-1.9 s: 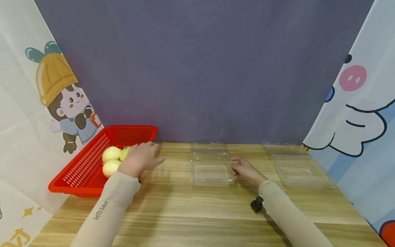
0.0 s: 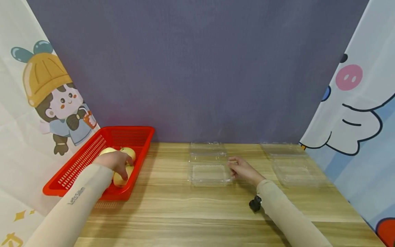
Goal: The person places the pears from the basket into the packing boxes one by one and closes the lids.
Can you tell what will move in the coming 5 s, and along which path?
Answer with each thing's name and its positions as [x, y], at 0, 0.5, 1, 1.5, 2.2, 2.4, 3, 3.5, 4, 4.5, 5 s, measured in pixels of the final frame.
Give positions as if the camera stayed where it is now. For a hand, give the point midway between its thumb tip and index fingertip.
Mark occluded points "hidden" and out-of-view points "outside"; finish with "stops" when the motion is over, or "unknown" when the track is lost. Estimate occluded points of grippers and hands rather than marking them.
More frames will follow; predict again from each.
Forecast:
pale yellow pear: [122, 176] [121, 177] [127, 174] [127, 175] [127, 174] [127, 173] [126, 170] [130, 161] [135, 153] [148, 154] [163, 154]
left hand: [128, 175] [129, 176] [133, 173] [132, 175] [133, 173] [132, 173] [132, 172] [133, 163] [138, 156] [150, 156] [165, 157]

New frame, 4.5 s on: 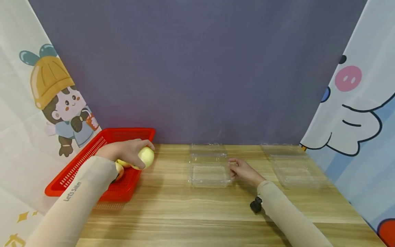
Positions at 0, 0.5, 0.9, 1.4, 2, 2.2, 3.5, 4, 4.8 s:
pale yellow pear: [144, 158] [159, 158] [168, 158] [183, 160] [196, 163] [203, 164] [215, 170] [216, 173] [220, 172]
left hand: [147, 160] [162, 161] [171, 161] [187, 163] [201, 165] [208, 166] [221, 172] stops

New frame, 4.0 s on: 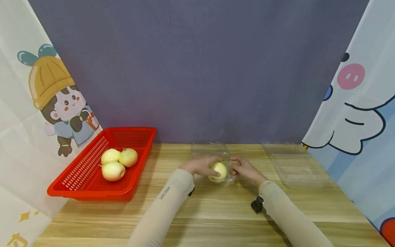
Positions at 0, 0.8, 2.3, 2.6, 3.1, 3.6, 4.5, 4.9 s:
left hand: [224, 170] [224, 168] [218, 163] [214, 161] [202, 153] [186, 144] [145, 141] [134, 148]

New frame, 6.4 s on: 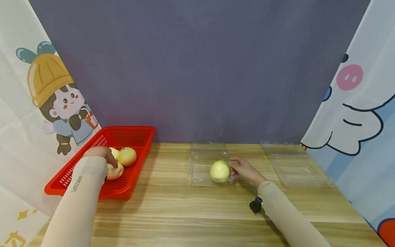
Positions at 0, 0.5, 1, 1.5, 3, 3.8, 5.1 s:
pale yellow pear: [114, 171] [113, 171] [115, 173] [114, 174] [112, 171] [115, 160] [138, 149]
left hand: [112, 159] [114, 160] [116, 167] [118, 168] [115, 163] [120, 160] [142, 151]

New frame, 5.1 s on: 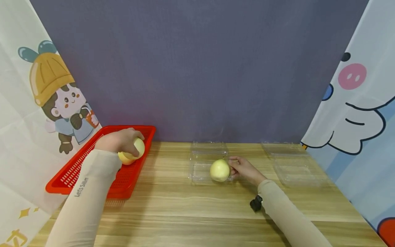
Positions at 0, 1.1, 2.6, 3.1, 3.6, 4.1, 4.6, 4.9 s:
pale yellow pear: [135, 148] [175, 155] [201, 165] [201, 169] stops
left hand: [141, 150] [179, 158] [207, 166] [206, 170] [208, 172] [208, 171] [208, 169] [207, 165]

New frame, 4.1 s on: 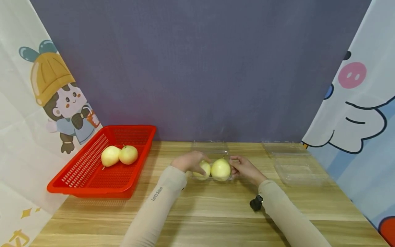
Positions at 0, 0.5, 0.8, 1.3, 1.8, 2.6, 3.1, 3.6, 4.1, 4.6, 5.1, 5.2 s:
left hand: [210, 170] [210, 169] [209, 164] [201, 153] [195, 148] [192, 151] [192, 153] [193, 151] [193, 151] [195, 149] [194, 145] [194, 145]

